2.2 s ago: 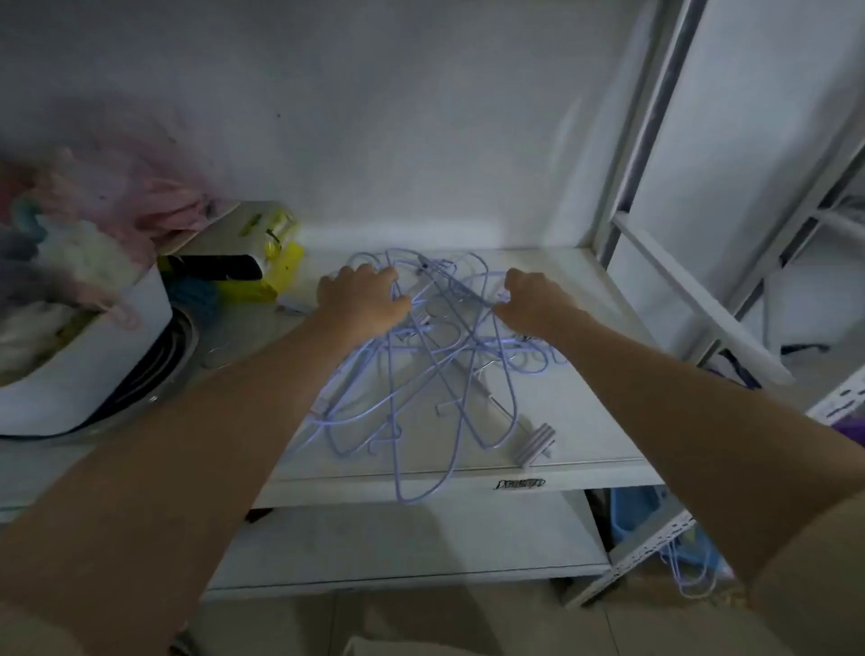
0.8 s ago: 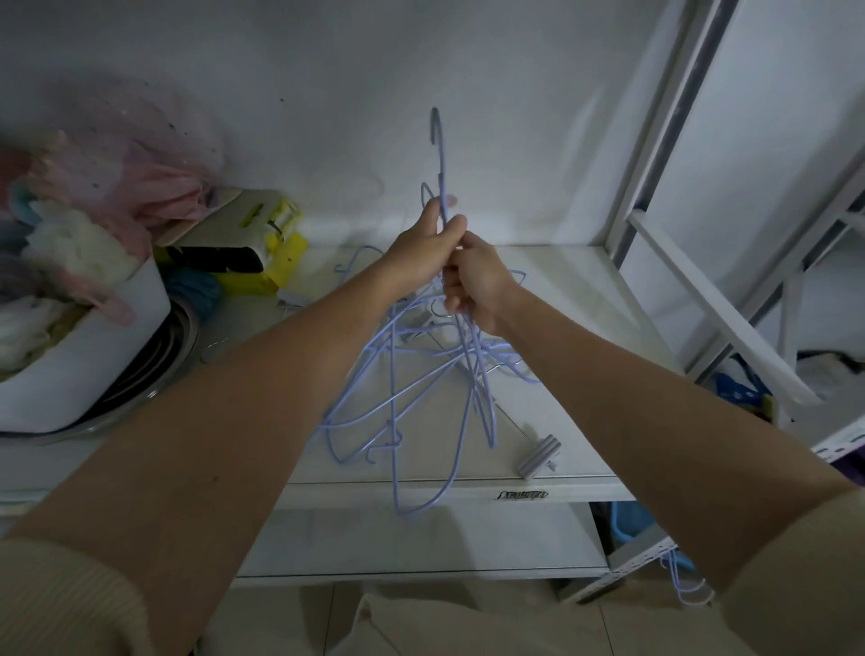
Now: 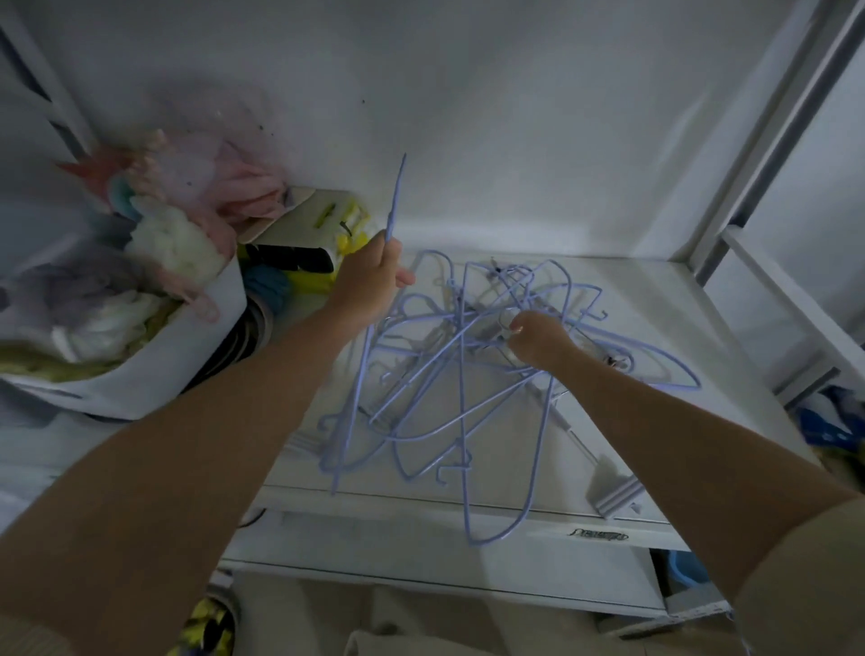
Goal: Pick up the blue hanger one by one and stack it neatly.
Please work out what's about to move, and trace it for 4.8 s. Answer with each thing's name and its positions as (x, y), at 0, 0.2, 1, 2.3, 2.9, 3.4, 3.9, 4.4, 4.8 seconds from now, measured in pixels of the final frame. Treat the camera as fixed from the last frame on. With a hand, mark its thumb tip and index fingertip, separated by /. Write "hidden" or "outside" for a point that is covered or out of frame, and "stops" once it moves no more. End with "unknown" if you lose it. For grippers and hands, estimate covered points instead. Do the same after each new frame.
stack of blue hangers: hidden hidden hidden hidden (437, 305) (363, 320) (419, 324) (426, 342) (426, 342)
blue hanger: (369, 325) (359, 327) (389, 337) (483, 320) hidden hidden hidden hidden hidden
blue hanger: (473, 365) (473, 364) (498, 370) (525, 309) (451, 313) (359, 320) hidden hidden hidden
blue hanger: (500, 399) (500, 399) (500, 399) (500, 399) (500, 399) (500, 399) (502, 393) (519, 398) (523, 386)
left hand: (392, 243)/(404, 260) (379, 246)/(389, 259) (420, 252)/(428, 272) (535, 279)/(539, 275) (420, 203)/(419, 214) (383, 249)/(381, 255) (438, 263)/(438, 265) (458, 275)/(460, 277) (458, 275)/(461, 278)
right hand: (517, 336)/(518, 332) (515, 341)/(513, 334) (557, 345)/(561, 351) (507, 228)/(521, 227) (510, 260)/(507, 254) (485, 335)/(496, 329) (565, 359)/(569, 373) (558, 377)/(565, 382) (553, 359)/(566, 367)

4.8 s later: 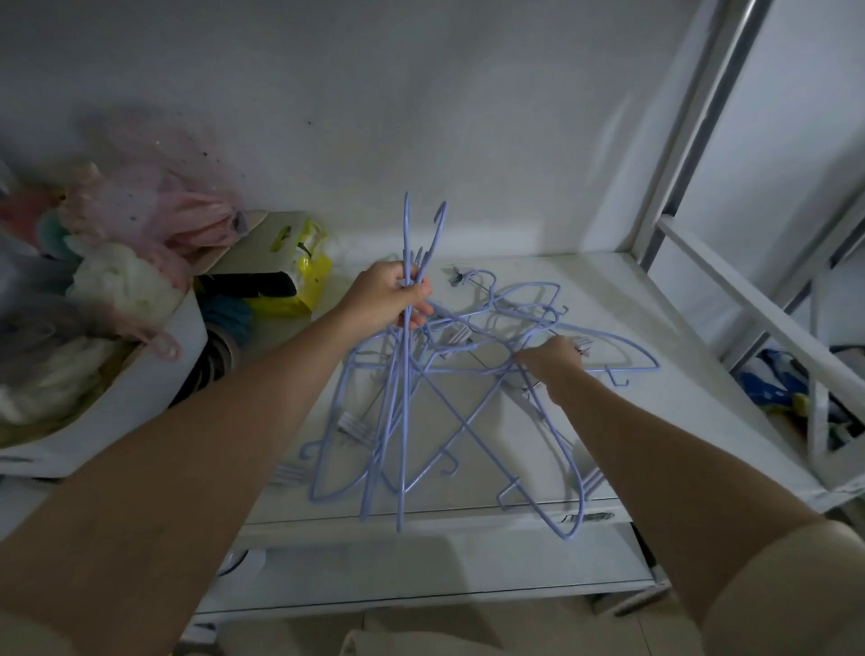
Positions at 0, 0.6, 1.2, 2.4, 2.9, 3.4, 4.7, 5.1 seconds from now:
stack of blue hangers: (401, 354) (400, 355) (408, 324) (435, 325) (440, 315) (448, 309) (411, 323) (359, 323)
blue hanger: (500, 385) (503, 379) (473, 315) (443, 325) (457, 307) (472, 302) hidden hidden
left hand: (426, 285)/(429, 288) (425, 283)/(425, 285) (417, 263)/(417, 252) (419, 263)/(446, 245) (415, 255)/(428, 246) (407, 262)/(413, 261) (416, 254)/(417, 247) (361, 255)/(365, 248)
right hand: (524, 355)/(538, 362) (515, 326)/(521, 326) (485, 206)/(472, 217) (434, 239)/(408, 236) (476, 217)/(462, 225) (501, 219)/(489, 226) (416, 241)/(414, 233) (508, 291)/(512, 298)

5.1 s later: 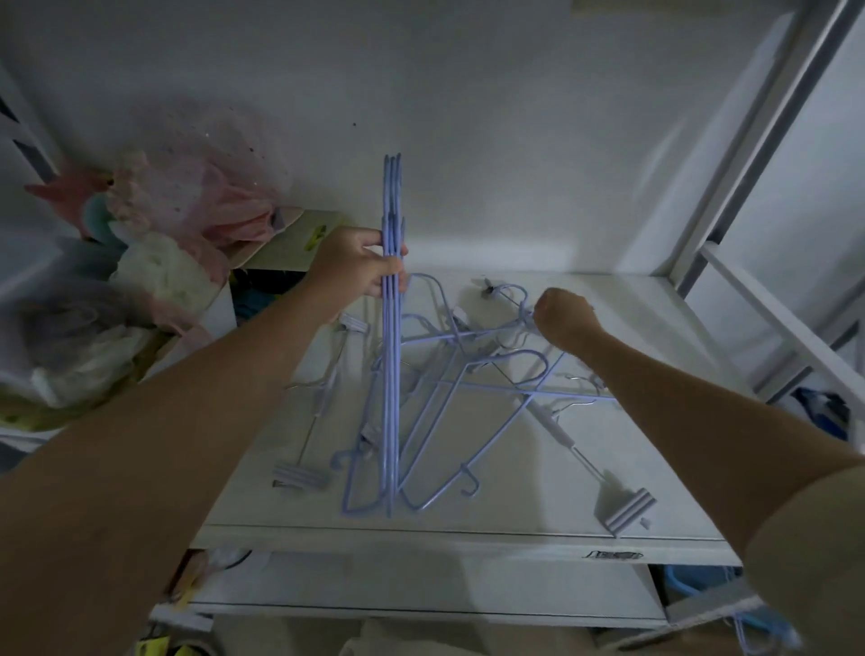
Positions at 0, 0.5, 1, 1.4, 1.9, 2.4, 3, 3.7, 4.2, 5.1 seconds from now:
stack of blue hangers: (392, 331) (362, 328) (349, 318) (320, 324) (325, 316) (408, 290) (459, 317) (459, 332) (397, 303) (378, 313)
blue hanger: (409, 392) (412, 378) (429, 351) (395, 360) (454, 290) (607, 245) (644, 302) (477, 343) hidden hidden
left hand: (400, 263)/(405, 256) (371, 263)/(376, 257) (355, 252)/(359, 246) (341, 259)/(346, 255) (340, 250)/(350, 249) (413, 228)/(418, 223) (463, 247)/(471, 237) (471, 274)/(477, 245) (415, 243)/(418, 229) (398, 258)/(402, 248)
right hand: (544, 309)/(546, 316) (470, 361)/(453, 334) (485, 317)/(488, 324) (459, 348)/(462, 349) (513, 297)/(511, 300) (619, 268)/(628, 294) (619, 223)/(594, 220) (459, 241)/(442, 241) (538, 286)/(533, 290) (537, 313)/(540, 320)

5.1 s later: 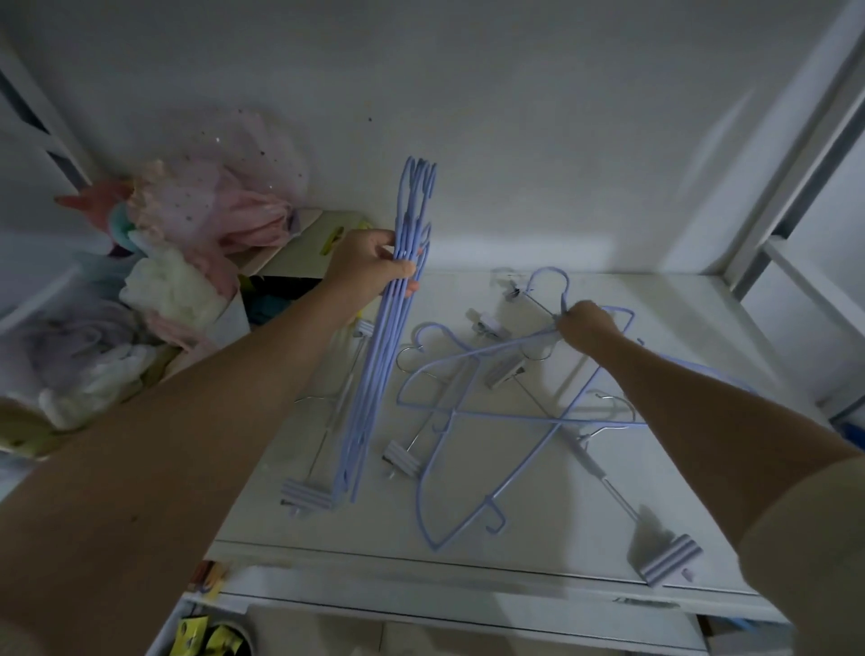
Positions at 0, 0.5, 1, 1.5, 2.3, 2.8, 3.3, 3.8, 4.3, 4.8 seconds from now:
stack of blue hangers: (389, 325) (396, 313) (446, 328) (468, 346) (412, 319) (376, 328) (377, 325) (403, 314) (439, 315) (482, 333)
blue hanger: (565, 372) (641, 311) (582, 326) (479, 358) hidden hidden hidden hidden hidden hidden
blue hanger: (514, 413) (514, 413) (514, 413) (514, 413) (514, 413) (514, 402) (536, 374) (597, 315) (649, 283) (500, 348)
left hand: (410, 266)/(414, 255) (418, 251)/(421, 238) (464, 261)/(469, 248) (479, 277)/(489, 251) (429, 255)/(432, 235) (394, 268)/(396, 256) (392, 258)/(396, 240) (421, 251)/(427, 234) (459, 249)/(464, 225) (505, 261)/(514, 233)
right hand: (566, 321)/(569, 327) (639, 229)/(626, 237) (572, 231)/(555, 229) (482, 263)/(456, 258) (520, 296)/(511, 299) (477, 352)/(483, 345) (487, 311)/(486, 305) (555, 239)/(551, 237) (651, 183)/(634, 184) (515, 242)/(483, 226)

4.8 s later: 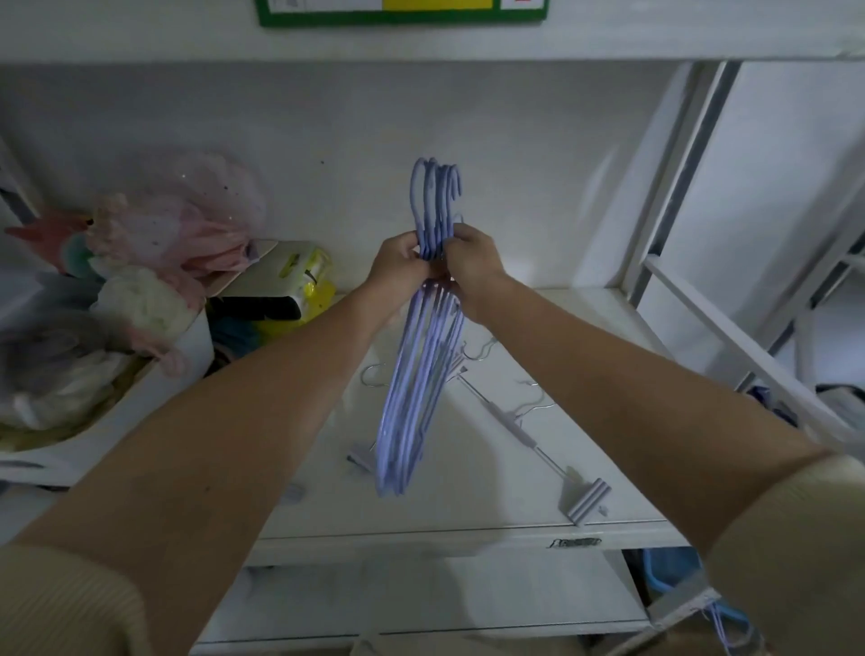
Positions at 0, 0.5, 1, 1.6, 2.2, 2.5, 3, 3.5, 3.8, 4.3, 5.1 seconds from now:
stack of blue hangers: (427, 329) (424, 326) (416, 333) (429, 314) (434, 308) (442, 313) (499, 267) (586, 347) (592, 362) (619, 368) (607, 379)
left hand: (442, 269)/(447, 246) (447, 271)/(453, 251) (451, 287)/(455, 264) (437, 267)/(425, 266) (411, 267)/(397, 272) (419, 275)/(412, 256) (466, 299)/(459, 290) (552, 353)/(562, 349) (558, 358)/(560, 351) (598, 368)/(585, 368) (576, 376)/(559, 369)
right hand: (448, 254)/(423, 243) (442, 222)/(419, 217) (429, 197)/(425, 215) (433, 192)/(444, 199) (459, 270)/(476, 287) (468, 271)/(486, 285) (541, 277)/(550, 279) (633, 355)/(634, 355) (638, 372)/(630, 373) (667, 386)/(664, 389) (661, 381)/(654, 376)

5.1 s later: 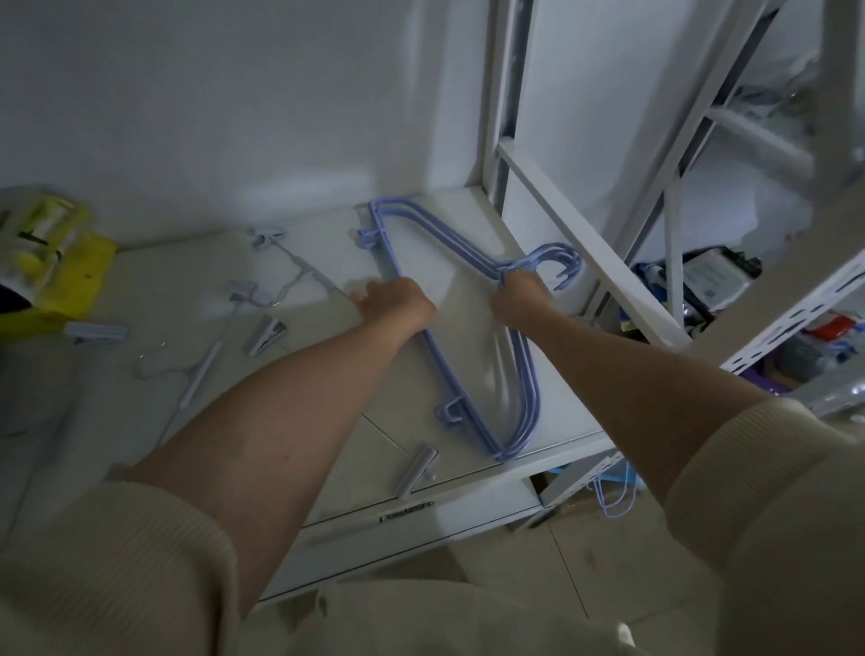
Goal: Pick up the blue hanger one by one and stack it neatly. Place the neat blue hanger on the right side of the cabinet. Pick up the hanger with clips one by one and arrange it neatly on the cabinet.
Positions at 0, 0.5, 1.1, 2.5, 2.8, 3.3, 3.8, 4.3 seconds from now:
metal hanger with clips: (345, 399) (345, 399) (345, 399) (165, 304) (151, 314) (166, 317) (145, 311) (42, 349)
metal hanger with clips: (308, 268) (308, 268) (308, 268) (308, 268) (308, 268) (309, 293) (177, 300) (61, 339)
left hand: (415, 310)/(402, 303) (419, 306)/(402, 300) (185, 304)/(200, 315) (152, 309)/(164, 318) (134, 308)/(145, 316) (139, 309)/(160, 276) (117, 284)/(150, 278) (12, 311)/(40, 346)
right hand: (509, 297)/(507, 290) (511, 301)/(509, 304) (359, 309)/(362, 301) (230, 304)/(215, 289) (307, 275)/(302, 266) (307, 291)/(302, 295) (174, 280)/(155, 276) (74, 330)/(40, 324)

